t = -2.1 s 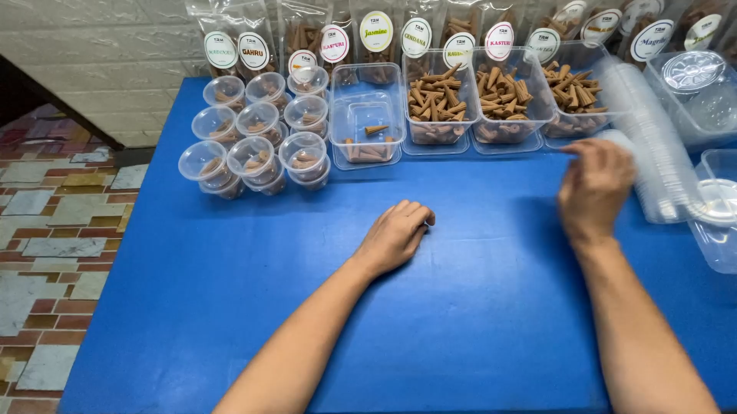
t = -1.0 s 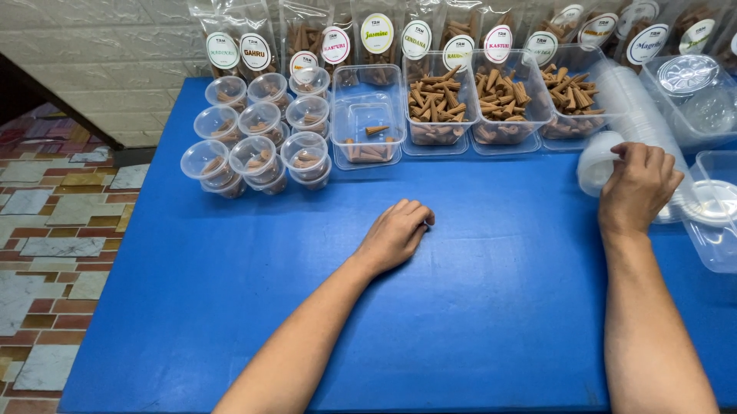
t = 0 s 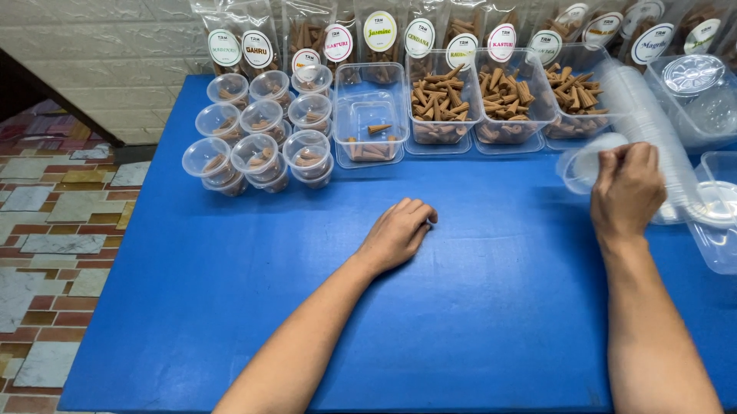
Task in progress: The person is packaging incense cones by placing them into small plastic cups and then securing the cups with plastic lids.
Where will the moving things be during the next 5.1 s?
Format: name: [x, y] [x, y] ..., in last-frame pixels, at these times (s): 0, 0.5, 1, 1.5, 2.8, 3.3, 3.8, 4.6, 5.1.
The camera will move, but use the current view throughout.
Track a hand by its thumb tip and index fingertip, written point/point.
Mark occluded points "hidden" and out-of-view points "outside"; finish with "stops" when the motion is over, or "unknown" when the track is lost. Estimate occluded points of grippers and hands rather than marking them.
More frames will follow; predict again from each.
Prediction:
small clear plastic cup: [579, 170] [442, 232] [425, 208] [379, 183] [374, 178] [374, 176] [377, 175] [399, 194] [397, 190]
brown incense cone: hidden hidden hidden hidden hidden hidden [366, 127] [407, 186] [399, 189]
left hand: [426, 227]/[433, 224] [439, 255]/[447, 200] [437, 233]/[426, 184] [398, 196]/[365, 170] [392, 189]/[355, 165] [394, 187]/[358, 164] [396, 186]/[360, 164] [415, 208]/[392, 171] [413, 207]/[391, 170]
right hand: [608, 149]/[621, 160] [451, 215]/[466, 231] [457, 207]/[453, 221] [424, 154]/[415, 149] [370, 149]/[363, 147] [372, 145]/[366, 143] [367, 123]/[362, 117] [407, 180]/[396, 176] [400, 181]/[390, 179]

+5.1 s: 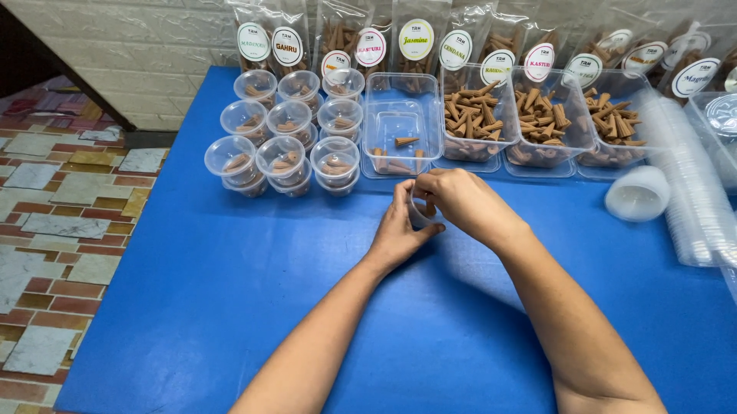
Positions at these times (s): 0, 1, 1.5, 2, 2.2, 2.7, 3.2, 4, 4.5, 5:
small clear plastic cup: [426, 209] [430, 212] [419, 200] [408, 193] [409, 193] [414, 194] [420, 201] [424, 201] [410, 191] [403, 188]
brown incense cone: [430, 208] [430, 212] [417, 202] [407, 197] [408, 197] [414, 198] hidden hidden [411, 198] [407, 194]
brown incense cone: hidden hidden hidden hidden hidden [401, 142] [419, 198] [427, 203] hidden hidden
left hand: [442, 228]/[422, 188] [446, 233]/[430, 187] [431, 217]/[409, 182] [424, 210]/[397, 178] [426, 211]/[398, 179] [431, 211]/[404, 177] [440, 217]/[413, 180] [439, 221]/[415, 183] [425, 206]/[395, 180] [420, 204]/[388, 176]
right hand: [431, 200]/[421, 198] [433, 212]/[426, 180] [425, 144]/[418, 143] [391, 169]/[390, 160] [394, 167]/[391, 161] [408, 148]/[404, 141] [422, 207]/[418, 198] [428, 205]/[425, 203] [403, 137]/[408, 141] [368, 135]/[396, 162]

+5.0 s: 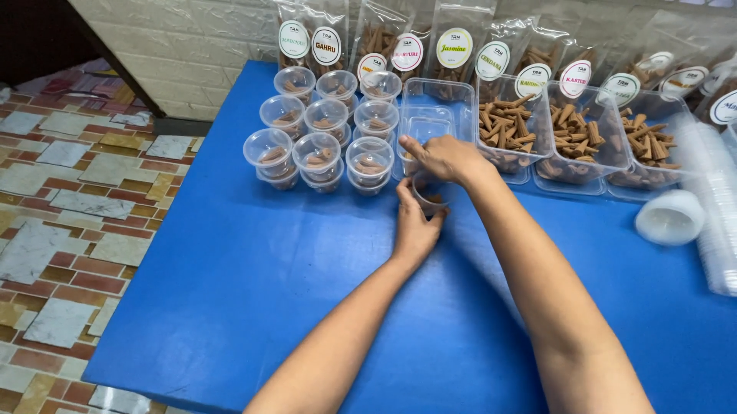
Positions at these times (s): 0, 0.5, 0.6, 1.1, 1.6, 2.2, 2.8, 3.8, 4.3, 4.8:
small clear plastic cup: [431, 192] [431, 192] [432, 192] [436, 192] [441, 201] stops
brown incense cone: [434, 199] [434, 199] [434, 198] [437, 199] [441, 202] stops
brown incense cone: hidden hidden hidden [433, 146] [439, 194] stops
left hand: [447, 209]/[417, 179] [447, 209]/[417, 176] [447, 210]/[417, 178] [450, 209]/[421, 176] [466, 214]/[438, 182] [467, 219]/[441, 184] [460, 220]/[441, 185] [452, 215]/[431, 181] stops
right hand: [402, 137]/[425, 166] [412, 149]/[422, 159] [419, 151]/[426, 159] [441, 150]/[437, 144] [447, 199]/[446, 193] [460, 172]/[463, 170] [442, 137]/[436, 133] [411, 159]/[404, 151] [412, 163]/[411, 151] [418, 146]/[420, 136]

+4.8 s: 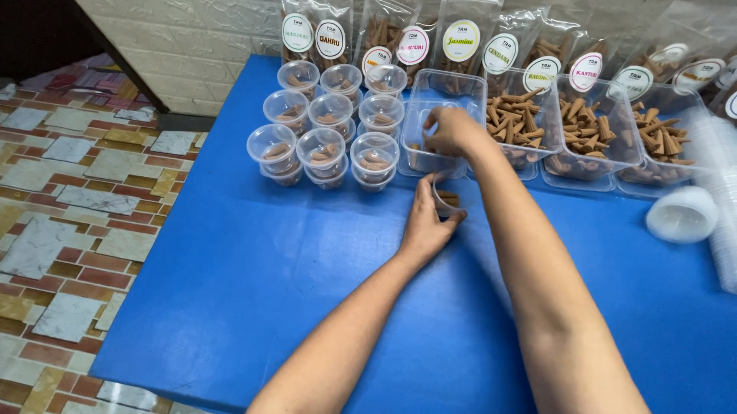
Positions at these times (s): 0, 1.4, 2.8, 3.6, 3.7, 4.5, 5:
small clear plastic cup: [450, 197] [473, 205] [482, 230] [487, 230] [488, 233] [495, 240] [516, 267]
round clear plastic lid: hidden hidden outside outside outside outside [561, 272]
brown incense cone: [449, 202] [466, 213] [473, 235] [477, 236] [476, 238] [484, 244] hidden
brown incense cone: [449, 198] [470, 211] [479, 236] [483, 237] [484, 239] [491, 245] hidden
brown incense cone: [447, 194] [477, 207] [487, 233] [491, 234] [491, 236] [500, 243] hidden
left hand: [462, 210]/[440, 173] [489, 232]/[473, 186] [497, 260]/[483, 212] [495, 259]/[492, 206] [494, 262]/[492, 209] [504, 269]/[504, 220] [523, 320]/[514, 242]
right hand: [424, 141]/[426, 131] [553, 225]/[553, 220] outside outside outside outside [573, 262]/[567, 237]

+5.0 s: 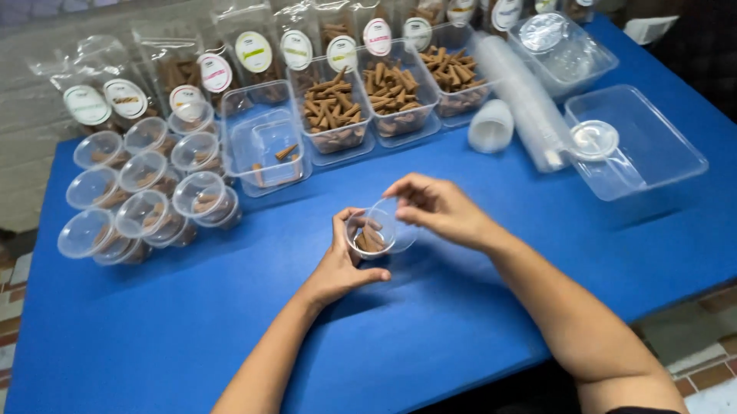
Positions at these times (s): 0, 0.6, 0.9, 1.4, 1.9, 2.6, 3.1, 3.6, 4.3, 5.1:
small clear plastic cup: [370, 235] [382, 243] [379, 242] [381, 249] [382, 240] [388, 243] [388, 239] [389, 234] [378, 227] [377, 225]
round clear plastic lid: [391, 224] [384, 238] [381, 237] [380, 245] [382, 236] [387, 240] [387, 235] [388, 231] [378, 224] [376, 222]
left hand: [391, 278]/[362, 213] [396, 263]/[376, 224] [390, 260]/[367, 224] [386, 264]/[363, 226] [375, 241]/[367, 223] [378, 240]/[373, 229] [371, 223]/[376, 223] [372, 222]/[372, 223] [362, 220]/[360, 219] [364, 217]/[361, 215]
right hand: [394, 212]/[385, 192] [380, 230]/[375, 212] [380, 228]/[374, 209] [379, 228]/[378, 222] [389, 213]/[390, 213] [382, 216]/[383, 224] [385, 212]/[385, 217] [385, 208]/[383, 215] [385, 221]/[374, 200] [384, 236]/[370, 201]

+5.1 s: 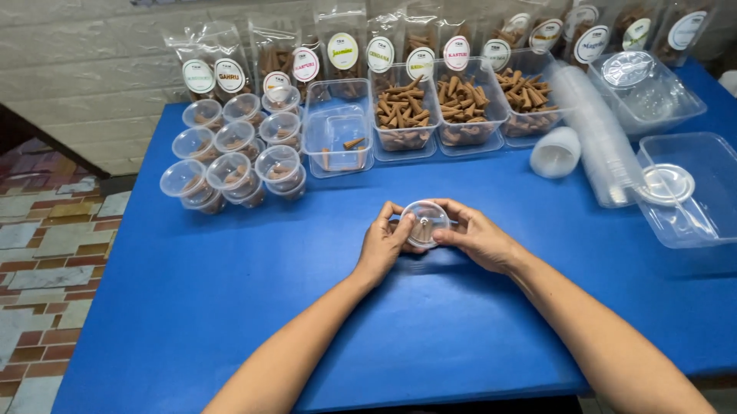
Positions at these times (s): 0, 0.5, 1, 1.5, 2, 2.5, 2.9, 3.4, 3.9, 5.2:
small clear plastic cup: [424, 225] [424, 221] [426, 228] [426, 230] [428, 233] [433, 239] [425, 230] [268, 201] [188, 232] [193, 229]
round clear plastic lid: [424, 222] [424, 218] [426, 226] [426, 227] [428, 231] [433, 236] [425, 227] [267, 197] [186, 227] [191, 225]
left hand: [413, 216]/[410, 214] [442, 251]/[413, 201] [436, 250]/[417, 208] [433, 249]/[414, 213] [440, 256]/[416, 228] [439, 259]/[423, 235] [434, 252]/[410, 223] [295, 208]/[247, 201] [215, 229]/[161, 238] [220, 230]/[162, 233]
right hand: [430, 235]/[422, 202] [433, 224]/[431, 196] [417, 246]/[426, 201] [416, 246]/[439, 201] [438, 211]/[439, 212] [434, 211]/[427, 214] [439, 206]/[422, 207] [432, 219]/[417, 200] [425, 227]/[415, 205] [420, 235]/[411, 211]

